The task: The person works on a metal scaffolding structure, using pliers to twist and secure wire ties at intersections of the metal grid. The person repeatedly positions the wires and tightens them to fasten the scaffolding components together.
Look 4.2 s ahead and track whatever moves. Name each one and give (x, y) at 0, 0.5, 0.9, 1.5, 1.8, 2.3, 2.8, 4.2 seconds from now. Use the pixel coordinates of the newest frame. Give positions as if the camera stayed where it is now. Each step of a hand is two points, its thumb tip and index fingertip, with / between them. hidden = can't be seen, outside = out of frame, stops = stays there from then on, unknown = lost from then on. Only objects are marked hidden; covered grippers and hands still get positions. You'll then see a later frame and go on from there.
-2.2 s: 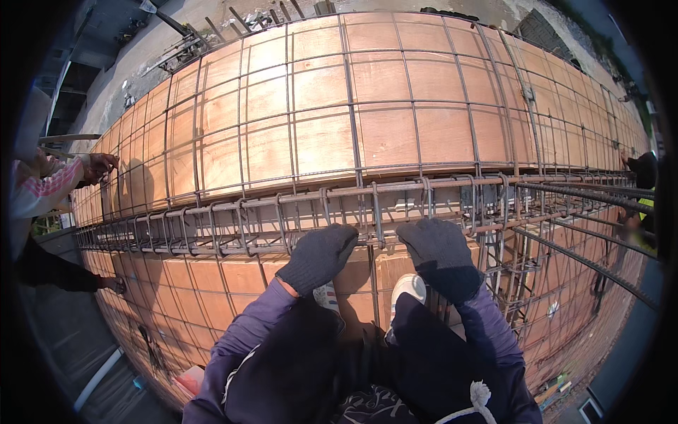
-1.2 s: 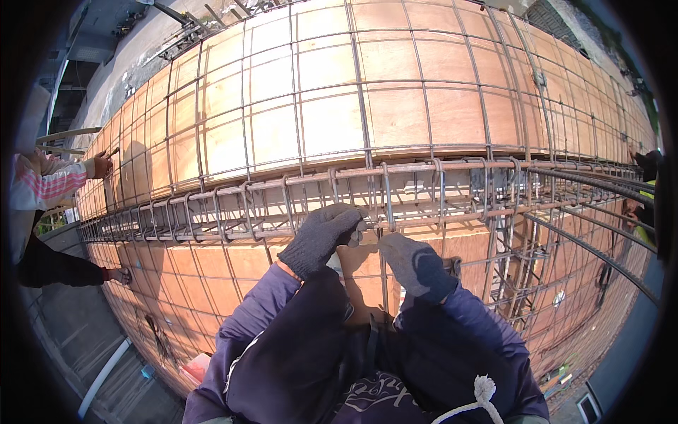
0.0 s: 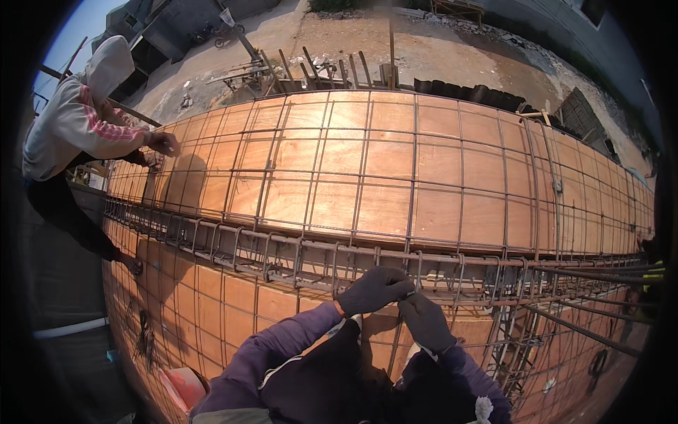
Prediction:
thin wire tie: (408, 296) (429, 237) (429, 221) (426, 225) (421, 226) (416, 233) (417, 237) (406, 233)
left hand: (410, 283)/(409, 286) (423, 213)/(417, 218) (408, 209)/(399, 210) (414, 198)/(403, 198) stops
right hand: (406, 312)/(401, 302) (442, 274)/(444, 267) (444, 253)/(448, 253) (435, 248)/(440, 249) (432, 250)/(434, 247) (436, 249)/(437, 248) (437, 247)/(439, 247) (434, 237)/(432, 236)

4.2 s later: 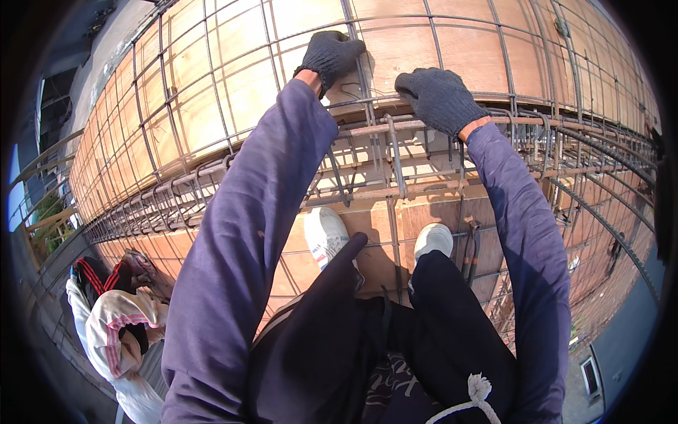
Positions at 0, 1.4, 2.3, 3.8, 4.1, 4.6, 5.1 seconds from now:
thin wire tie: (366, 95) (376, 95) (387, 92) (370, 99) (376, 114) (327, 93) (278, 76)
left hand: (362, 43)/(353, 53) (350, 109)/(343, 103) (359, 116)/(358, 108) (370, 103)/(367, 104) (376, 98)/(374, 95) (366, 102)/(361, 99) (282, 58)/(276, 52)
right hand: (406, 92)/(404, 90) (409, 86)/(406, 88) (414, 82)/(411, 83) (385, 69)/(385, 86) (340, 131)/(349, 134) (281, 152)/(287, 146) (272, 119)/(279, 123)

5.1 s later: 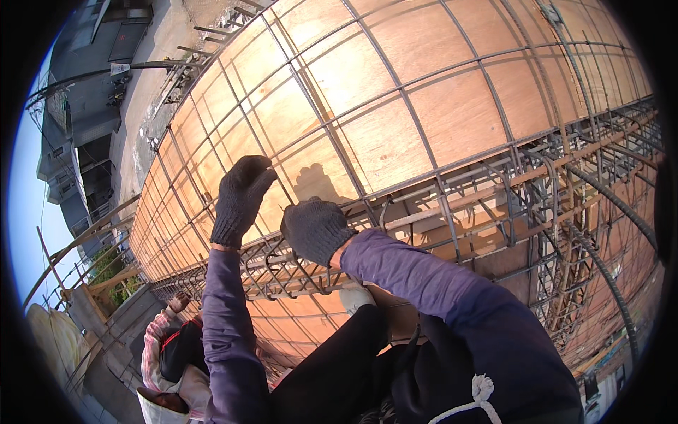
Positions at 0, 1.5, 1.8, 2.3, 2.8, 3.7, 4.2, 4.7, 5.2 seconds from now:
pliers with orange and black handles: (490, 304) (490, 304) (493, 295) (524, 290) (423, 203) (390, 178) (383, 184) (379, 217) (375, 214)
thin wire tie: (284, 189) (379, 187) (374, 187) hidden hidden (384, 188) (375, 190) (361, 205) (360, 205)
left hand: (279, 178)/(274, 169) (370, 190)/(368, 183) (365, 196)/(364, 180) (337, 194)/(339, 187) (405, 194)/(408, 184) (397, 179)/(409, 165) (391, 171)/(416, 163) (406, 184)/(420, 163) (396, 196)/(410, 189)
right hand: (290, 224)/(299, 224) (481, 281)/(489, 265) (487, 303)/(502, 290) (510, 303)/(507, 296) (458, 219)/(452, 184) (415, 165)/(409, 158) (405, 191)/(417, 165) (402, 240)/(428, 215) (377, 202)/(405, 196)

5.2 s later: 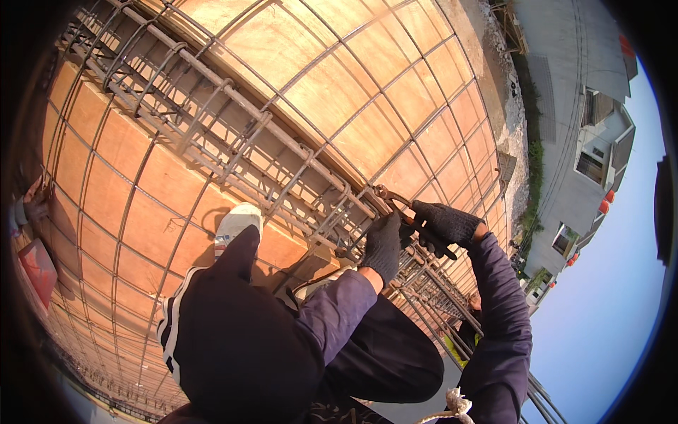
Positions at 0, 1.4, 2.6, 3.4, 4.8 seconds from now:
pliers with orange and black handles: (412, 218) (408, 222) (405, 228) (407, 227) (460, 250)
left hand: (394, 211)/(405, 217) (402, 188)/(410, 202) (400, 198)/(411, 212) (399, 197)/(409, 210) (473, 232)/(469, 253)
right hand: (413, 214)/(411, 221) (411, 249)/(412, 256) (423, 234)/(413, 254) (424, 232)/(423, 252) (481, 278)/(452, 273)

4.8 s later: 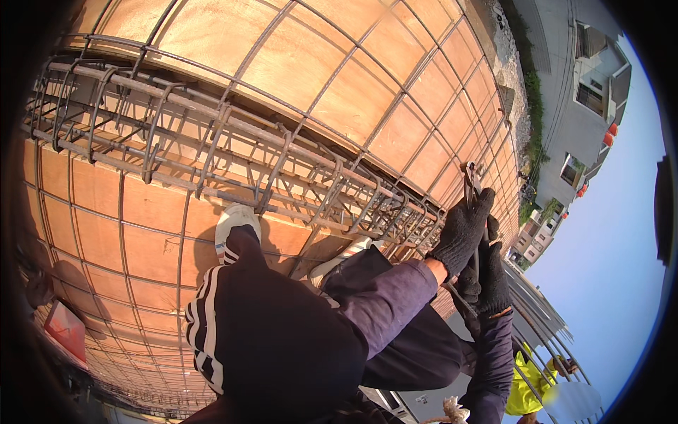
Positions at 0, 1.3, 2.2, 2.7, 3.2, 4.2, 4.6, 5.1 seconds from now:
pliers with orange and black handles: (475, 212) (448, 141) (458, 139) stops
short thin wire tie: hidden (387, 112) (384, 131) (382, 141) (373, 145) (400, 131) (403, 130) (410, 95)
left hand: (487, 192)/(484, 214) (400, 134)/(395, 137) (382, 136)/(389, 121) (382, 129)/(380, 139) (377, 142)/(361, 145) (400, 120)/(389, 128) (402, 106)/(385, 106) (406, 64)/(390, 60)
right hand: (499, 240)/(467, 235) (440, 153)/(446, 155) (403, 164)/(402, 151) (384, 167)/(381, 158) (382, 165)/(375, 151) (402, 154)/(392, 152) (403, 144)/(392, 147) (409, 109)/(401, 113)

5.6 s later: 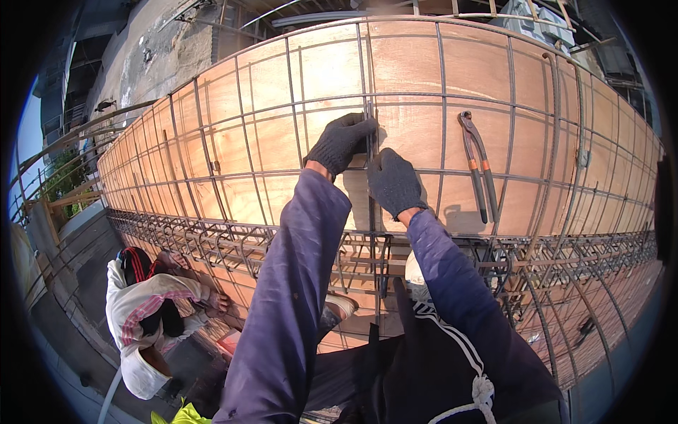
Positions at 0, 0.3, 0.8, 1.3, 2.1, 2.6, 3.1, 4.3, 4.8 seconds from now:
pliers with orange and black handles: (479, 165) (479, 165) (479, 165) (479, 165) (479, 165) (479, 165) (479, 165) (474, 208) (432, 186)
short thin wire tie: (375, 146) (373, 169) (368, 177) (367, 176) (365, 174) (371, 171) hidden hidden (396, 165)
left hand: (375, 122)/(377, 128) (382, 119)/(377, 129) (361, 187)/(353, 176) (376, 164)/(364, 165) (361, 196)/(356, 175) (362, 183)/(358, 178) (396, 171)/(384, 165) (386, 190)/(383, 191) (381, 163)/(390, 170)
right hand: (372, 160)/(381, 162) (374, 186)/(374, 190) (382, 181)/(379, 186) (357, 188)/(358, 189) (362, 194)/(364, 188) (385, 163)/(384, 159) (362, 184)/(368, 172) (473, 228)/(472, 218) (443, 206)/(445, 176)

